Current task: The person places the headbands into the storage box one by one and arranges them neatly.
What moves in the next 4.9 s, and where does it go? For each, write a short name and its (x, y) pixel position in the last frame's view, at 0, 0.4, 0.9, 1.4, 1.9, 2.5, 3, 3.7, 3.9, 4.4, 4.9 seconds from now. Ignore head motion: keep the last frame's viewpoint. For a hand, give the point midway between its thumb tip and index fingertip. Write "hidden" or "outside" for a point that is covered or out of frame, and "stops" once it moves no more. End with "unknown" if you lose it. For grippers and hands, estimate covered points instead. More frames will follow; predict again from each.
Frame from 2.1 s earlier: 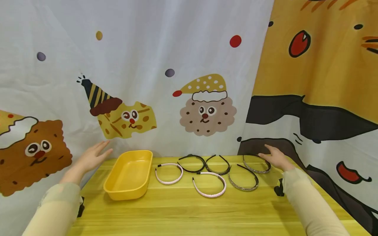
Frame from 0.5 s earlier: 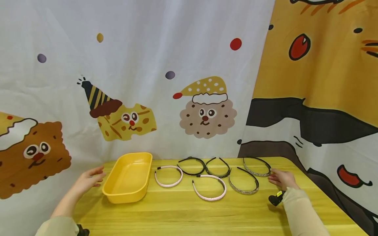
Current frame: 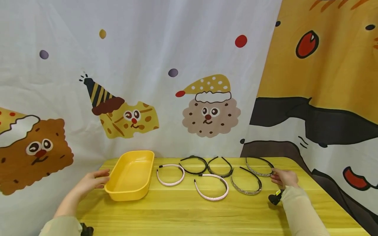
silver rhinestone headband with black teeth: (260, 167) (260, 167) (259, 168) (260, 168) (261, 168) (261, 167) (262, 164) (250, 160) (249, 160) (246, 160) (238, 159)
right hand: (275, 172) (273, 172) (274, 173) (276, 173) (277, 173) (277, 170) (279, 167) (268, 162) (267, 163) (263, 161) (255, 158)

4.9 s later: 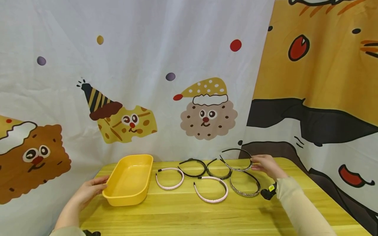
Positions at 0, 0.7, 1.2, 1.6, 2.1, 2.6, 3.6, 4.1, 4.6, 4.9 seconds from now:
silver rhinestone headband with black teeth: (237, 160) (229, 159) (223, 159) (217, 160) (214, 158) (212, 157) (204, 157) (197, 158) (193, 157) (188, 156)
right hand: (253, 159) (245, 157) (239, 156) (233, 157) (230, 156) (228, 154) (220, 154) (213, 154) (207, 154) (203, 152)

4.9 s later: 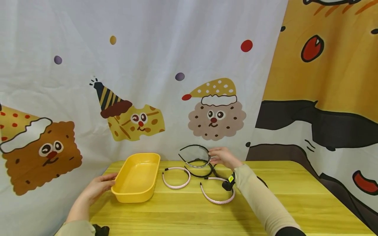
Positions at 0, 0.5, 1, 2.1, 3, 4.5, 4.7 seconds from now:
silver rhinestone headband with black teeth: (195, 156) (187, 156) (181, 158) (162, 163) (152, 165) (140, 172) (140, 173)
right hand: (210, 153) (202, 153) (196, 153) (178, 157) (167, 160) (154, 166) (153, 167)

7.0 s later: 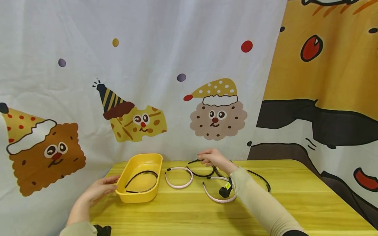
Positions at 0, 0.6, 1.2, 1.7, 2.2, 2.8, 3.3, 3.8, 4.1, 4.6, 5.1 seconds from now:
right hand: (199, 156) (228, 157) (254, 162) (268, 173) (274, 178) (274, 181) (273, 183) stops

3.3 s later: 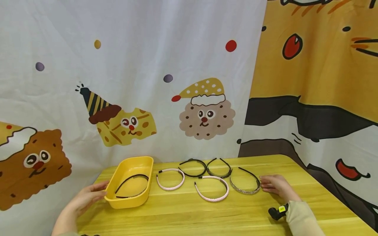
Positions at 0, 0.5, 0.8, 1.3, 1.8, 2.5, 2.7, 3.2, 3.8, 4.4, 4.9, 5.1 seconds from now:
glittery headband with black lining: (245, 181) (244, 181) (244, 181) (243, 180) (244, 181) (245, 179) (245, 177) (246, 175) (246, 172) (245, 166) (241, 166) (238, 166)
right hand: (263, 179) (262, 179) (261, 179) (260, 180) (260, 180) (262, 179) (262, 178) (262, 177) (262, 174) (261, 167) (256, 165) (254, 164)

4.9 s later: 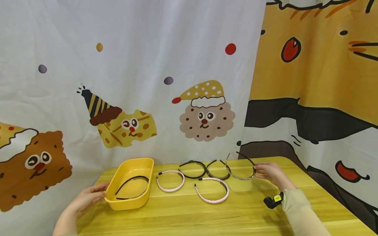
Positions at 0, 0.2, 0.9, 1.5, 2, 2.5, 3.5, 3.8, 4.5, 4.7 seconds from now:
glittery headband with black lining: (241, 167) (238, 166) (231, 165) (222, 165) (216, 167) (212, 166) (202, 166) (198, 167) (192, 170) (190, 169)
right hand: (256, 167) (254, 166) (246, 164) (236, 163) (229, 164) (226, 163) (216, 162) (211, 163) (205, 164) (203, 164)

